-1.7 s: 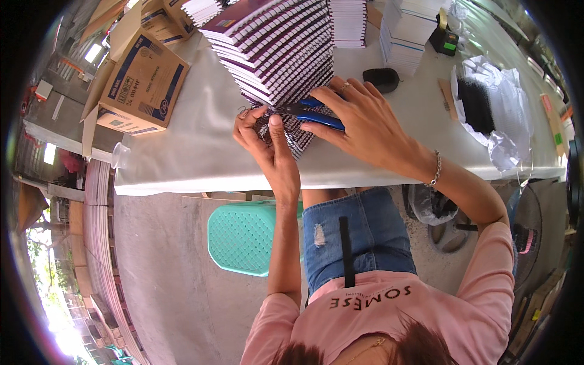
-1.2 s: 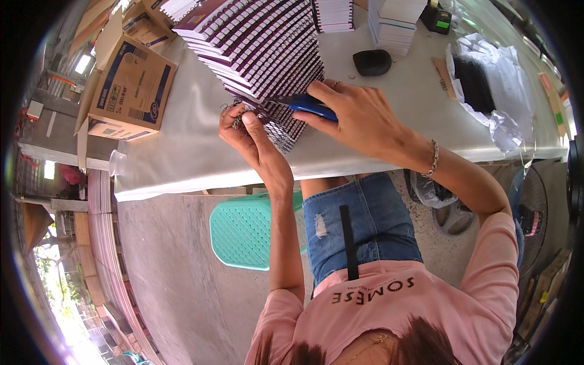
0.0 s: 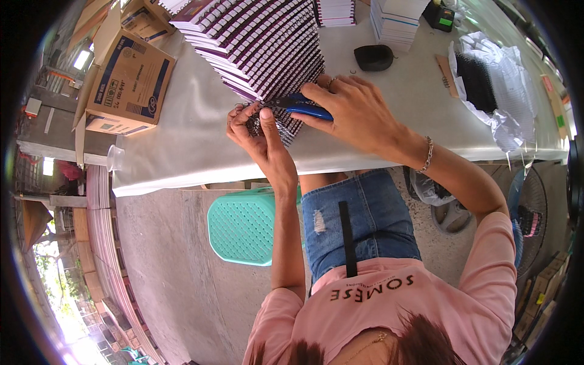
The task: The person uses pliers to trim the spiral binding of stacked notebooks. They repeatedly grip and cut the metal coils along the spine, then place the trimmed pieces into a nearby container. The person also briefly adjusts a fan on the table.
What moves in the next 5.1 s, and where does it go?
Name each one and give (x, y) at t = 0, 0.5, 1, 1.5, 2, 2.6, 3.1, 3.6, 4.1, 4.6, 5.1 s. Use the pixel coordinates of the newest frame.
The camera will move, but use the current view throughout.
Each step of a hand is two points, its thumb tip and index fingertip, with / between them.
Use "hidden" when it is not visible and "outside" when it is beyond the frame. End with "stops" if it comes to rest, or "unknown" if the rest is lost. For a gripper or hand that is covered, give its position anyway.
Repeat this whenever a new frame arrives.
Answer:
blue-handled cutting pliers: (301, 105) (307, 109) (311, 111) (311, 110) (304, 114) (308, 114) (317, 118) (312, 117) (313, 116) (312, 118) (318, 122)
bunch of black spiral coil clippings: (255, 124) (256, 124) (254, 128) (259, 127) (261, 127) (263, 128) (258, 130) (266, 133) (267, 133) (267, 133) (259, 136)
left hand: (264, 113)/(252, 104) (264, 116)/(254, 108) (257, 120)/(252, 111) (267, 121)/(252, 113) (267, 120)/(261, 112) (271, 122)/(256, 113) (265, 124)/(259, 118) (277, 123)/(263, 116) (277, 125)/(267, 117) (276, 124)/(268, 118) (267, 128)/(262, 121)
right hand: (298, 120)/(308, 94) (303, 127)/(314, 93) (308, 127)/(318, 101) (307, 129)/(315, 93) (303, 130)/(313, 103) (309, 133)/(315, 99) (313, 131)/(323, 112) (310, 132)/(315, 101) (311, 133)/(318, 100) (308, 136)/(315, 102) (310, 136)/(319, 111)

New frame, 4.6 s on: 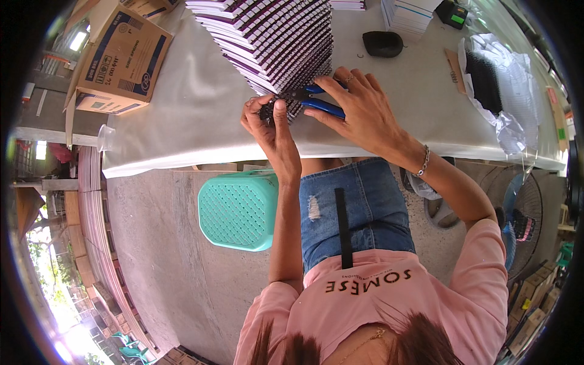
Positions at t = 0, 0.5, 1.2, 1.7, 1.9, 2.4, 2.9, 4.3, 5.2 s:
blue-handled cutting pliers: (316, 99) (322, 103) (317, 105) (317, 104) (314, 104) (321, 108) (320, 108) (317, 114) (319, 113)
left hand: (277, 103)/(269, 96) (267, 106)/(261, 99) (278, 106)/(271, 97) (286, 107)/(269, 99) (283, 106)/(273, 99) (278, 108)/(268, 100) (289, 111)/(273, 101) (286, 113)/(276, 110) (292, 118)/(277, 107)
right hand: (310, 117)/(320, 83) (313, 117)/(324, 92) (312, 117)/(324, 97) (314, 121)/(324, 90) (311, 119)/(322, 94) (315, 125)/(327, 96) (314, 123)/(325, 94) (310, 126)/(321, 107) (312, 128)/(322, 102)

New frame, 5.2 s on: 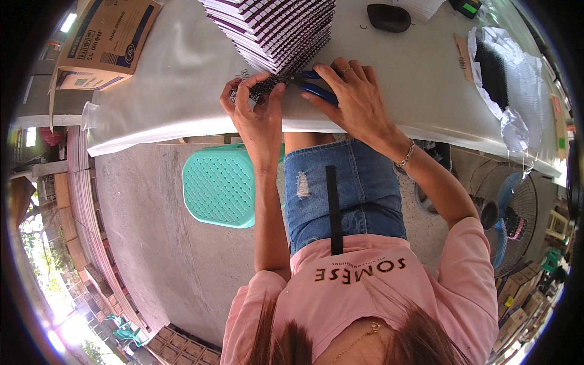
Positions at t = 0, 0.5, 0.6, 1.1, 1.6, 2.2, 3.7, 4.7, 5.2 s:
blue-handled cutting pliers: (313, 84) (312, 86) (316, 86) (314, 86) (312, 87) (318, 84) (317, 87) (381, 59) (381, 59)
left hand: (283, 87)/(266, 75) (281, 87)/(269, 80) (279, 85)/(266, 80) (276, 84)/(261, 74) (281, 88)/(271, 82) (274, 86)/(263, 84) (275, 86)/(264, 84) (239, 91)/(240, 71) (231, 80)/(247, 62)
right hand: (305, 100)/(318, 71) (305, 96)/(318, 77) (307, 96)/(322, 76) (309, 100)/(321, 74) (306, 99)/(319, 77) (313, 99)/(325, 72) (315, 100)/(325, 77) (292, 124)/(277, 93) (247, 119)/(246, 80)

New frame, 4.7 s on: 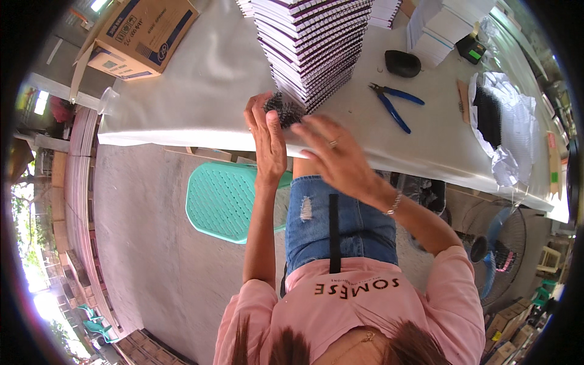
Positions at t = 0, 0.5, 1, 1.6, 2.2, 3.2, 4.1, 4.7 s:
bunch of black spiral coil clippings: (284, 110) (286, 110) hidden hidden (314, 127) (333, 128) (438, 203) hidden
left hand: (269, 111)/(269, 94) (263, 100)/(275, 86) (291, 117)/(292, 105) (363, 141)/(322, 113) (308, 132)/(293, 119) (316, 140)/(317, 132) (308, 138)/(308, 129) (309, 138)/(307, 127)
right hand: (309, 148)/(302, 119) (266, 138)/(273, 103) (297, 152)/(295, 119) (320, 149)/(325, 117) (325, 135)/(311, 117) (332, 132)/(325, 119) (451, 186)/(438, 190) (459, 198)/(463, 196)

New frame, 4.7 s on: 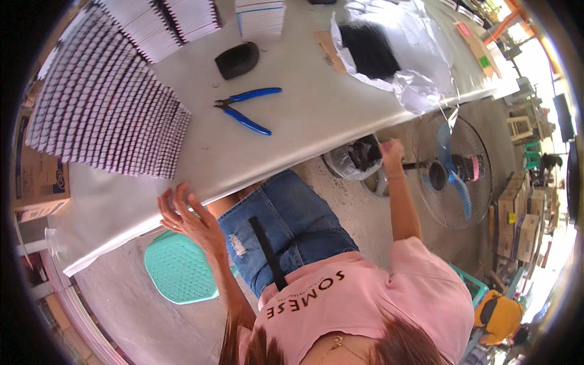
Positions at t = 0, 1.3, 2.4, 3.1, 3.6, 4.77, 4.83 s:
standing fan with blue blades: (451, 172) (451, 172) (443, 176) (438, 173) (439, 173) stops
left hand: (190, 195)/(186, 183) (221, 171)/(236, 169) (242, 160)/(260, 164) (240, 160)/(254, 159) (245, 163)/(260, 162) unknown
right hand: (387, 138)/(391, 134) (414, 125)/(422, 110) (474, 164)/(475, 163) (471, 158)/(473, 163) stops

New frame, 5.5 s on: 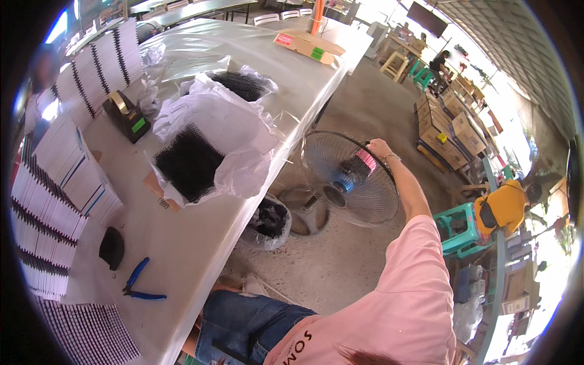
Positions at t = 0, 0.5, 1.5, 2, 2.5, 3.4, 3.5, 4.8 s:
left hand: outside/(122, 362) (156, 354)/(118, 329) (66, 295)/(38, 261) (194, 214)/(190, 209) (196, 221)/(194, 219) (212, 245)/(208, 237) stops
right hand: (367, 146)/(372, 149) (362, 158)/(372, 149) (378, 144)/(377, 143) (380, 142)/(376, 140) (375, 152)/(376, 146) (372, 154)/(374, 147) (374, 155)/(377, 145) (334, 136)/(343, 137)

